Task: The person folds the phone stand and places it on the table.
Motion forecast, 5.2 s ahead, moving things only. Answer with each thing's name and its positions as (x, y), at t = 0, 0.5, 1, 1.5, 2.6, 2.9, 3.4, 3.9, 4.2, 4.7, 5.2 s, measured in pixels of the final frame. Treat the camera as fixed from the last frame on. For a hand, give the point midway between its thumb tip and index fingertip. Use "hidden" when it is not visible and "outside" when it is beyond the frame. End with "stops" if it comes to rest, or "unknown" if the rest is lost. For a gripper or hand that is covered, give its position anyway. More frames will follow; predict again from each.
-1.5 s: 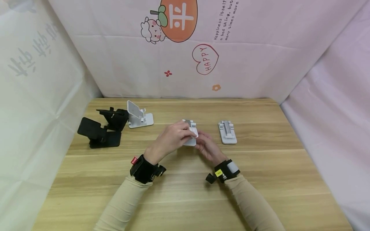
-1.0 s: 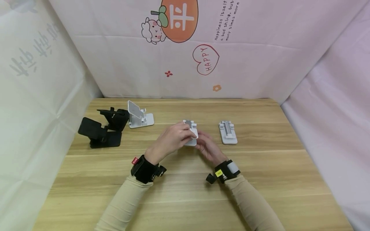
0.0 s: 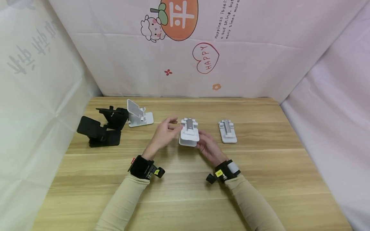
white folding phone stand: (189, 132) (190, 132) (190, 131) (190, 131) (189, 133) (190, 133) (192, 134) (206, 128) (222, 123) (240, 125) (243, 128)
left hand: (184, 121) (185, 126) (186, 127) (186, 128) (186, 131) (186, 132) (188, 133) (184, 129) (182, 127) (175, 122) (166, 116)
right hand: (198, 133) (198, 132) (199, 129) (200, 130) (198, 132) (198, 132) (199, 131) (215, 125) (231, 122) (248, 122) (251, 124)

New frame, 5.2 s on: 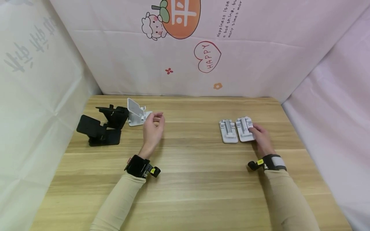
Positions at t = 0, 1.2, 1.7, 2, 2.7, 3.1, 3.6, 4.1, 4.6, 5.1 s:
white folding phone stand: (138, 114) (139, 111) (140, 112) (140, 112) (141, 113) (145, 113) (153, 111) (162, 111) (172, 117) (180, 128)
left hand: (166, 116) (137, 105) (136, 107) (137, 109) (139, 109) (143, 108) (152, 104) (162, 103) (174, 110) (184, 120)
right hand: (252, 124) (254, 128) (254, 129) (255, 128) (264, 126) (264, 120) (240, 118) (219, 120) (201, 128) (194, 131)

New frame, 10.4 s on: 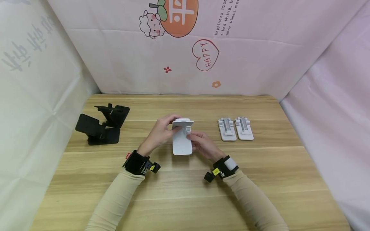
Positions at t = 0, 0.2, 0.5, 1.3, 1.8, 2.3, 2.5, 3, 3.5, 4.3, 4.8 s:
white folding phone stand: (183, 135) (183, 135) (183, 136) (183, 136) (183, 135) (183, 135) (183, 134) (183, 133) (188, 130) (188, 125) (188, 124)
left hand: (186, 124) (186, 124) (188, 119) (189, 122) (188, 122) (188, 121) (188, 121) (189, 121) (191, 125) (193, 132) (194, 133)
right hand: (189, 136) (189, 136) (189, 135) (190, 136) (190, 135) (190, 134) (191, 134) (191, 132) (195, 127) (198, 124) (197, 124)

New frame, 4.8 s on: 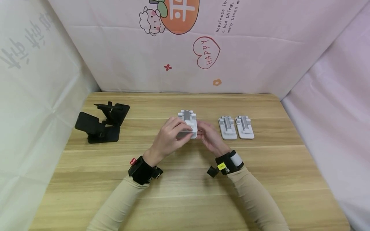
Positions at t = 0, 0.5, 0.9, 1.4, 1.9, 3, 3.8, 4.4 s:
left hand: (194, 132) (186, 120) (182, 117) (183, 119) (185, 121) (186, 123) stops

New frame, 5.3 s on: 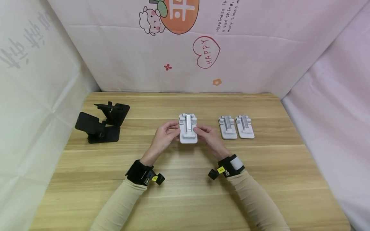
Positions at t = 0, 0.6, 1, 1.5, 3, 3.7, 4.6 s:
white folding phone stand: (188, 128) (200, 127) (205, 126) stops
left hand: (183, 126) (172, 123) (161, 122) (152, 121) (108, 114) (87, 120) (97, 127)
right hand: (197, 128) (209, 126) (213, 124) stops

